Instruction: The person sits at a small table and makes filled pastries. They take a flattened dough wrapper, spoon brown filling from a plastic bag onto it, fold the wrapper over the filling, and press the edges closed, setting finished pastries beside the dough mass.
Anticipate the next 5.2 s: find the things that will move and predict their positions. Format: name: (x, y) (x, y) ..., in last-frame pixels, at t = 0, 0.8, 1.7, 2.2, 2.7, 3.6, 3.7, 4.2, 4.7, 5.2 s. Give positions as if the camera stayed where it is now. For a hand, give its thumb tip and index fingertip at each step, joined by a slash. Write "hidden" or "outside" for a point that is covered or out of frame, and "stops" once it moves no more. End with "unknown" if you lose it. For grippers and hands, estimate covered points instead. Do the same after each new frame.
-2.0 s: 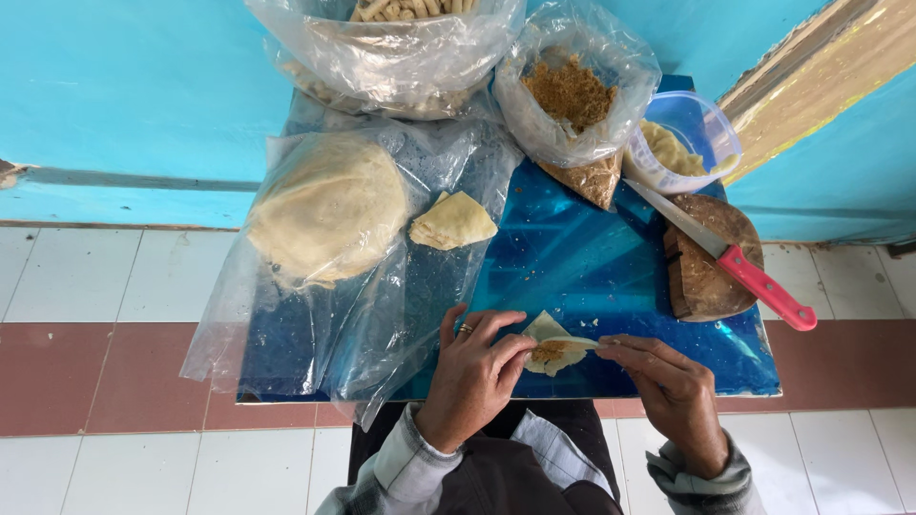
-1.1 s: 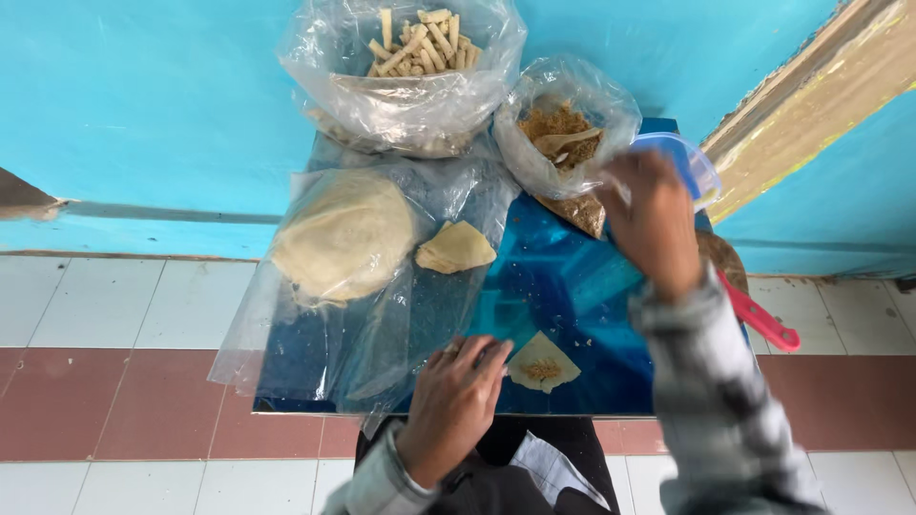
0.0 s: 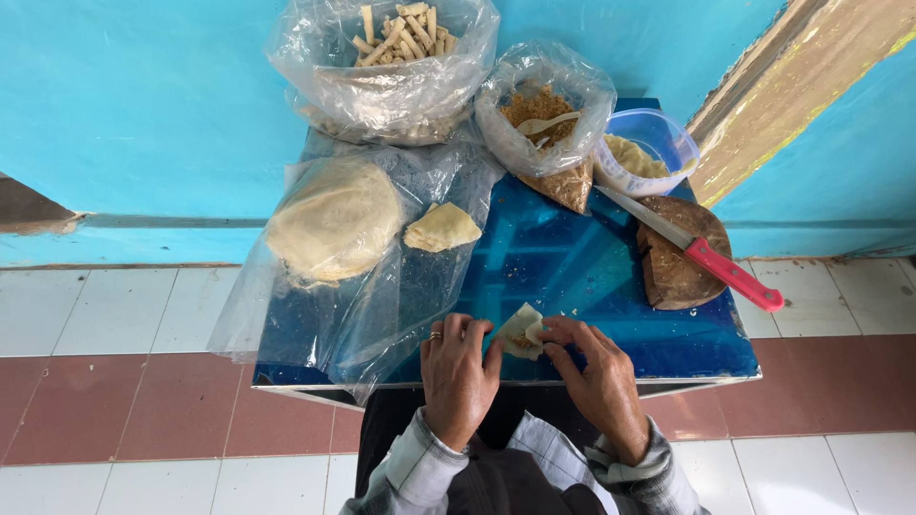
triangular dough wrapper: (522, 333) (526, 324) (523, 314) (522, 312) (519, 313) (521, 300) (527, 298) hidden hidden hidden
left hand: (500, 341)/(488, 329) (515, 348)/(519, 330) (515, 314)/(511, 301) (518, 314)/(511, 313) (510, 316)/(510, 316) (516, 310)/(516, 296) (516, 300)/(514, 296) (497, 293)/(498, 281) (445, 275)/(441, 256) (447, 249)/(442, 226)
right hand: (547, 349)/(550, 321) (533, 358)/(528, 332) (529, 336)/(527, 322) (531, 320)/(528, 311) (524, 313)/(532, 304) (534, 310)/(529, 290) (533, 311)/(528, 287) (474, 78)/(458, 57) (469, 236)/(470, 232) (457, 219)/(460, 212)

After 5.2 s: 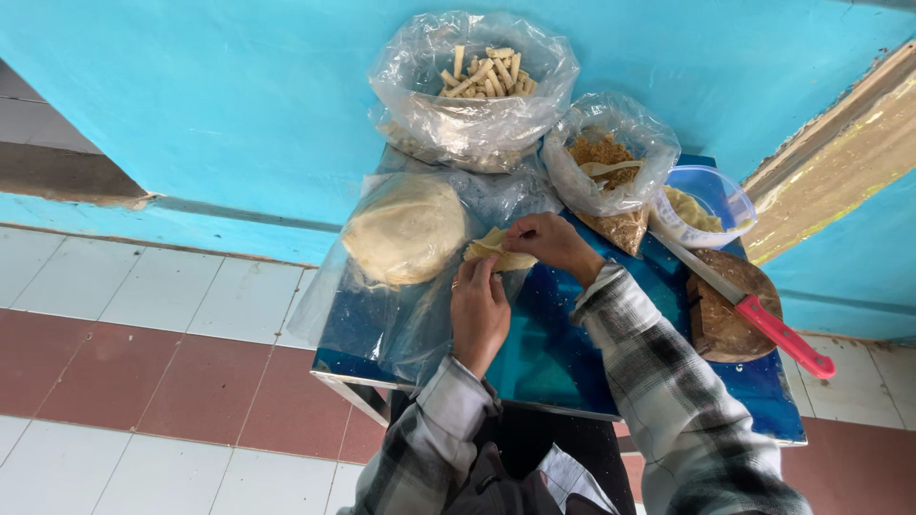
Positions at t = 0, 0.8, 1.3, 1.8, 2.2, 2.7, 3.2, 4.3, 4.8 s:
triangular dough wrapper: (501, 248) (507, 234) (582, 290) (588, 342) (571, 341) (575, 350) stops
left hand: (497, 274)/(496, 251) (489, 286)/(491, 255) (549, 284)/(541, 266) (580, 323)/(585, 304) (540, 355)/(552, 353) (549, 378)/(554, 357) stops
right hand: (506, 248)/(508, 241) (521, 205)/(517, 207) (611, 266)/(598, 261) (598, 319)/(587, 318) (595, 370)/(577, 348) (655, 241)/(676, 230) (682, 244)/(691, 223) (623, 343)/(586, 322) (622, 349)/(587, 322)

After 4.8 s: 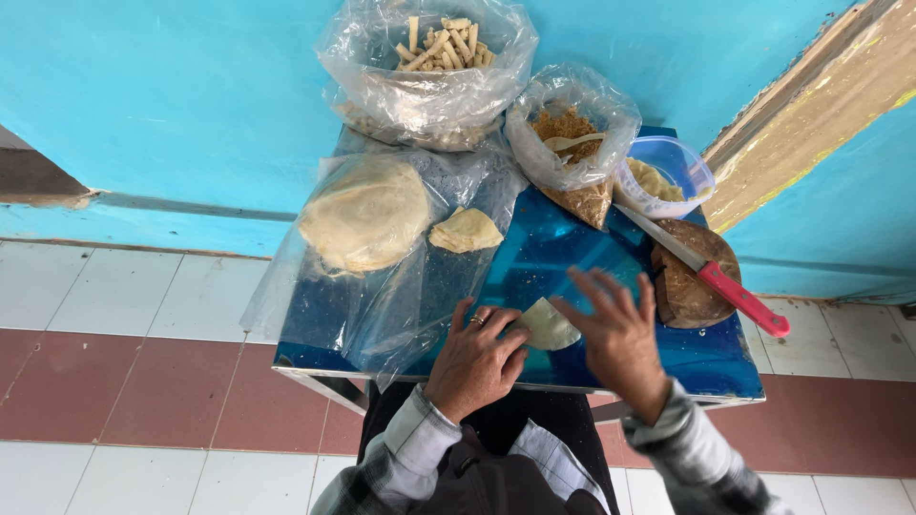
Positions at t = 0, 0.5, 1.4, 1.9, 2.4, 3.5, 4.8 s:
small pale plastic spoon: (571, 142) (572, 145) (585, 147) (588, 219) (558, 331) (565, 154) (594, 212)
triangular dough wrapper: (548, 326) (548, 339) (550, 347) (545, 340) (546, 333) (552, 352) (546, 345)
left hand: (522, 354)/(524, 337) (524, 370)/(527, 349) (524, 380)/(527, 363) (519, 368)/(521, 355) (525, 351)/(522, 313) (527, 358)/(528, 352) (522, 345)/(524, 331)
right hand: (592, 323)/(557, 299) (602, 151)/(595, 141) (614, 144)/(610, 144) (617, 220)/(613, 219) (587, 346)/(580, 322) (586, 148)/(581, 150) (617, 216)/(618, 210)

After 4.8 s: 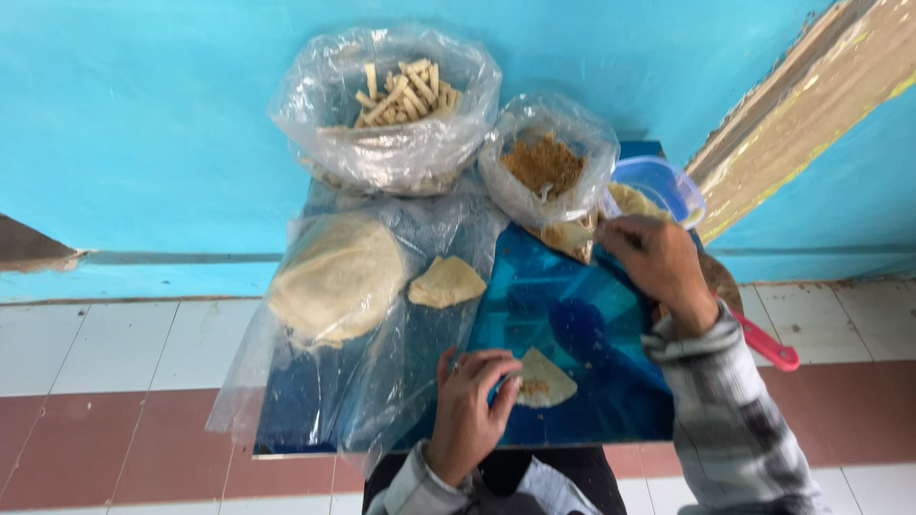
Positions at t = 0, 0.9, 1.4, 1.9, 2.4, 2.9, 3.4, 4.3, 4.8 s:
small pale plastic spoon: (578, 236) (558, 352) (556, 144) hidden hidden hidden hidden hidden hidden
triangular dough wrapper: (541, 381) (539, 358) (541, 362) (538, 359) (537, 356) (531, 353) (526, 340) stops
left hand: (516, 382)/(517, 367) (521, 366)/(516, 348) (535, 385)/(531, 361) (510, 368)/(502, 368) (520, 375)/(517, 368) (518, 378)/(518, 368) (513, 349)/(512, 346) (516, 341)/(513, 343) (522, 349)/(521, 350)
right hand: (603, 236)/(604, 229) (585, 355)/(584, 346) (571, 154)/(566, 143) (566, 374)/(579, 360) (563, 368)/(573, 346) (546, 373)/(548, 345) (527, 354)/(528, 344) (537, 352)/(540, 341) (534, 343)/(540, 330)

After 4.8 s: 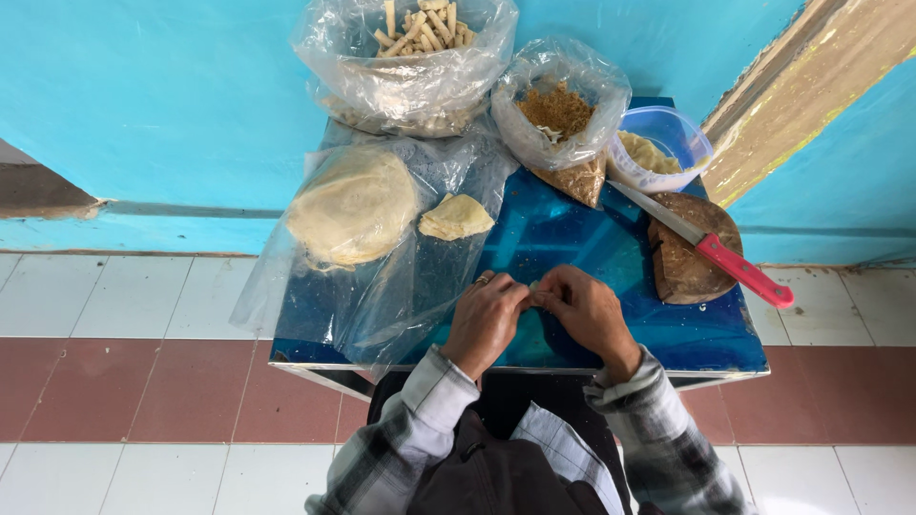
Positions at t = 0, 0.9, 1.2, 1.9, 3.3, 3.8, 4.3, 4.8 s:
triangular dough wrapper: (531, 293) (532, 293) (534, 290) outside hidden hidden hidden hidden
triangular dough wrapper: hidden hidden hidden hidden (494, 182) (499, 274) (517, 303) (534, 338)
left hand: (526, 302)/(526, 303) (532, 305)/(533, 280) (522, 284)/(529, 280) (471, 280)/(480, 268) (454, 218)/(455, 203) (458, 262)/(510, 253) (512, 325)/(515, 291) (525, 335)/(522, 331)
right hand: (539, 298)/(546, 286) (543, 293)/(547, 286) (540, 325)/(542, 291) (464, 43)/(459, 7) (504, 169)/(504, 164) (509, 302)/(512, 275) (530, 325)/(535, 308) (545, 330)/(536, 328)

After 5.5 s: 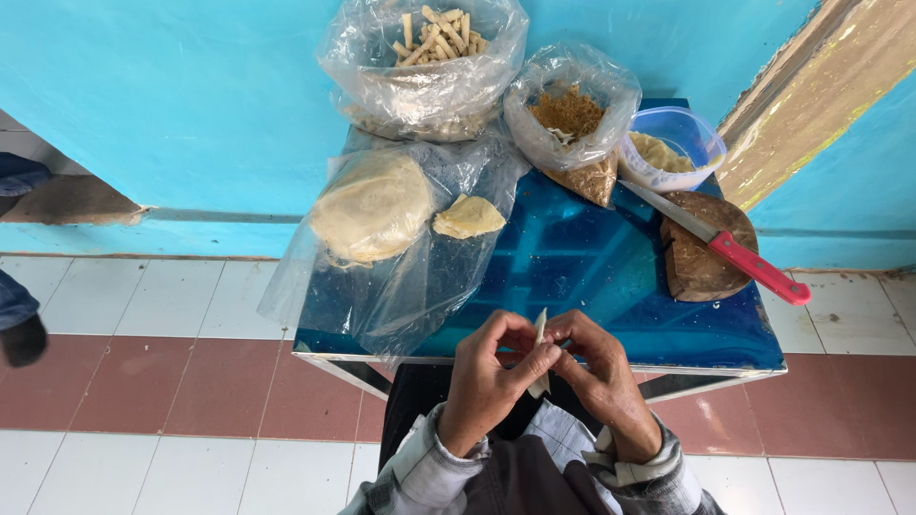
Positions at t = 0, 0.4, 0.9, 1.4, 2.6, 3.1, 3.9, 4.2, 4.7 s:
triangular dough wrapper: (541, 348) (547, 349) (591, 312) (568, 302) (585, 313) (581, 331) (573, 327) (573, 329) (574, 335)
triangular dough wrapper: hidden (536, 353) (498, 331) (497, 307) (468, 225) stops
left hand: (543, 345)/(534, 339) (529, 341)/(528, 340) (472, 320)/(475, 318) (478, 302)/(480, 300) (581, 366)/(583, 326) (572, 387)/(572, 353) (567, 381)/(557, 345) (568, 380)/(555, 339) (550, 334)/(541, 332)
right hand: (554, 352)/(553, 343) (553, 337)/(553, 332) (616, 293)/(603, 288) (569, 326)/(574, 299) (649, 196)/(665, 183) (655, 263)/(636, 230) (624, 329)/(574, 303) (631, 320)/(591, 296) (617, 275)/(602, 258)

